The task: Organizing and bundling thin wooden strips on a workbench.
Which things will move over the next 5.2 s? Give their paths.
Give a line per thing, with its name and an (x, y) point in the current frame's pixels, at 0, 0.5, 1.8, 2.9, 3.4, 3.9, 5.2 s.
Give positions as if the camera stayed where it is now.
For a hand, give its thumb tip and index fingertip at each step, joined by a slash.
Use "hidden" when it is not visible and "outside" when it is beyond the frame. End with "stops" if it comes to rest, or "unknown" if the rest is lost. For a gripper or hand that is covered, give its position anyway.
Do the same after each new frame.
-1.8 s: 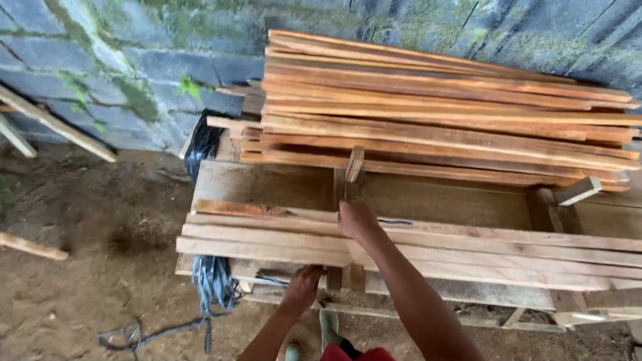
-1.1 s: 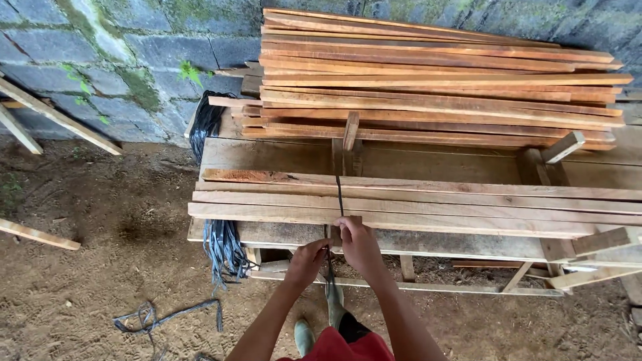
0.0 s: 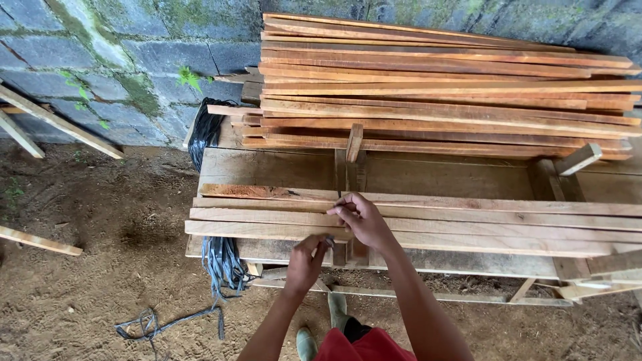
black plastic tie strap: (338, 209) (331, 196) (329, 201) (329, 208) stops
left hand: (327, 242)/(331, 240) (333, 192)/(334, 189) (332, 193)/(332, 190) (330, 196)/(330, 193) (333, 186)/(333, 193) (328, 193)/(331, 193) (317, 182)/(320, 193)
right hand: (342, 212)/(337, 207) (340, 173)/(339, 173) (333, 187)/(333, 182) (339, 192)/(335, 183) (342, 188)/(344, 189) (340, 189)/(335, 183) (343, 179)/(344, 185)

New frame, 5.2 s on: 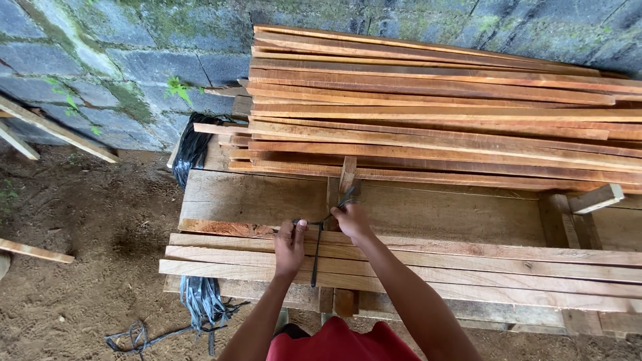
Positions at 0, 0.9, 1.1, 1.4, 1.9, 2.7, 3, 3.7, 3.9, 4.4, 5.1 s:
left hand: (301, 221)/(305, 232) (299, 220)/(302, 229) (301, 222)/(304, 234) (312, 229)/(315, 228) (307, 230)/(314, 232) (310, 236)/(316, 246) (308, 241)/(323, 242) (307, 246)/(314, 247) (307, 245)/(310, 239) (316, 238)/(312, 237) (315, 232)/(326, 243)
right hand: (334, 210)/(335, 216) (333, 211)/(343, 212) (341, 213)/(340, 214) (333, 222)/(328, 211) (331, 217)/(330, 215) (318, 199)/(322, 208) (303, 218)/(309, 224) (309, 207)/(310, 218) (317, 219)/(316, 224) (332, 204)/(329, 209) (322, 204)/(322, 210)

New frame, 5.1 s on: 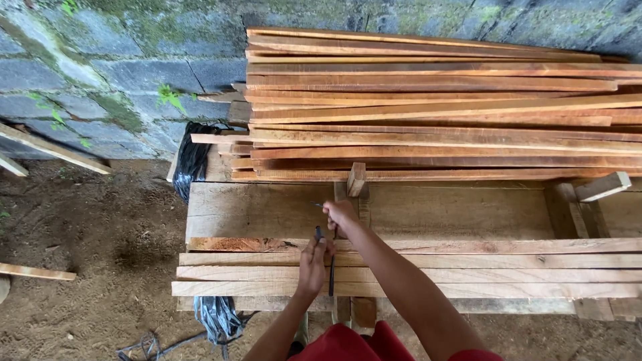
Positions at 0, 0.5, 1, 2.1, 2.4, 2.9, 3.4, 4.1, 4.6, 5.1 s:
left hand: (322, 238)/(334, 249) (326, 241)/(330, 251) (327, 246)/(336, 246) (324, 244)/(333, 242) (323, 243)/(332, 243) (324, 229)/(320, 239) (322, 211)/(321, 220) (326, 229)/(323, 235) (335, 233)/(332, 231) (332, 235)/(328, 232)
right hand: (326, 206)/(325, 213) (316, 214)/(321, 218) (314, 213)/(321, 221) (304, 218)/(315, 222) (308, 212)/(314, 219) (346, 214)/(348, 223) (335, 255)/(328, 244) (339, 249)/(331, 240) (349, 231)/(340, 238) (326, 209)/(317, 212)

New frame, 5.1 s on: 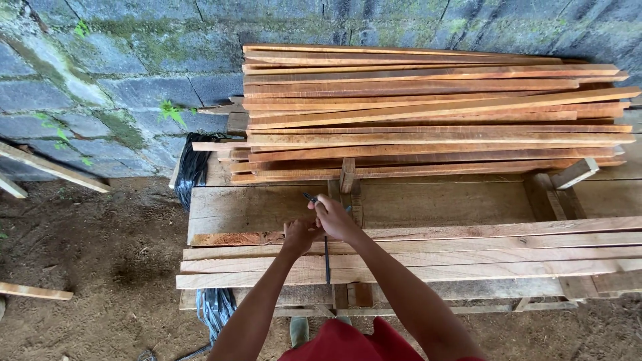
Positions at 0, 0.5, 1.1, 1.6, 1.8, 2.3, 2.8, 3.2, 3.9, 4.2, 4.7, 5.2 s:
left hand: (326, 230)/(322, 228) (327, 228)/(323, 227) (323, 229)/(321, 227) (322, 236)/(320, 227) (324, 234)/(319, 227) (323, 233)/(314, 229) (320, 235)/(321, 230) (325, 234)/(321, 234) (322, 238)/(321, 241) (321, 239)/(321, 241) (299, 232)/(297, 229) (284, 234)/(280, 234)
right hand: (318, 203)/(311, 207) (330, 237)/(324, 224) (329, 233)/(324, 227) (327, 233)/(322, 225) (329, 233)/(326, 229) (329, 229)/(325, 230) (324, 230)/(324, 234) (325, 230)/(323, 234) (318, 212)/(323, 212) (321, 209)/(319, 207) (340, 205)/(350, 215) (376, 220)/(393, 239)

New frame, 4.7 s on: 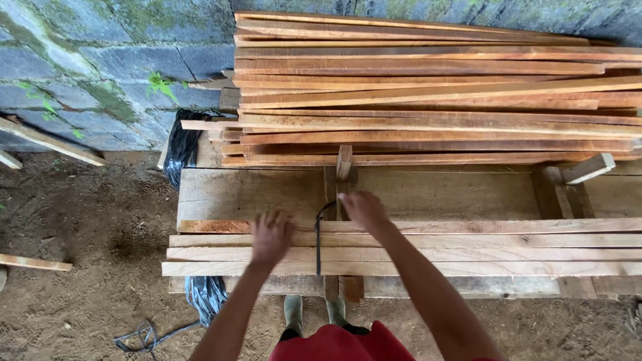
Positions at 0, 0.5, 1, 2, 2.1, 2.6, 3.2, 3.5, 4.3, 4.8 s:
black plastic tie strap: hidden hidden hidden hidden hidden hidden (194, 304) (281, 293) (467, 280) (495, 263)
left hand: (295, 224)/(293, 220) (279, 225)/(275, 225) (277, 225)/(276, 216) (238, 286)/(240, 282) (207, 285)/(205, 282) (192, 267)/(190, 268) (197, 299)/(196, 297) (286, 300)/(283, 296) (441, 274)/(441, 273) (485, 258)/(484, 254)
right hand: (340, 197)/(350, 206) (377, 213)/(394, 233) (385, 221)/(393, 204) (371, 246)/(388, 218) (371, 247)/(388, 219) (369, 248)/(384, 219) (364, 259)/(381, 224) (383, 270)/(385, 242) (518, 295)/(511, 295) (504, 278)/(500, 256)

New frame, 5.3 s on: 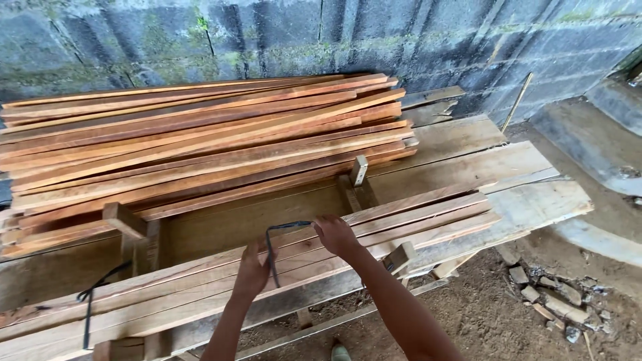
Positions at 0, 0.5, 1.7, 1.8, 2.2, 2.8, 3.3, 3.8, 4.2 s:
black plastic tie strap: (296, 224) (318, 212) (322, 218) (322, 216) (336, 221) hidden hidden (367, 237) (358, 233)
left hand: (278, 251)/(268, 236) (301, 257)/(282, 236) (304, 288)/(300, 246) (310, 286)/(310, 265) (339, 299)/(337, 279) (347, 274)/(348, 262) (345, 283)/(352, 271) (359, 292)/(366, 282) (364, 290)/(371, 286)
right hand: (316, 228)/(316, 224) (321, 216)/(324, 218) (327, 220)/(322, 220) (327, 219)/(322, 216) (343, 217)/(338, 214) (338, 220)/(340, 226) (338, 215)/(336, 213) (335, 208)/(337, 211) (364, 241)/(359, 240)

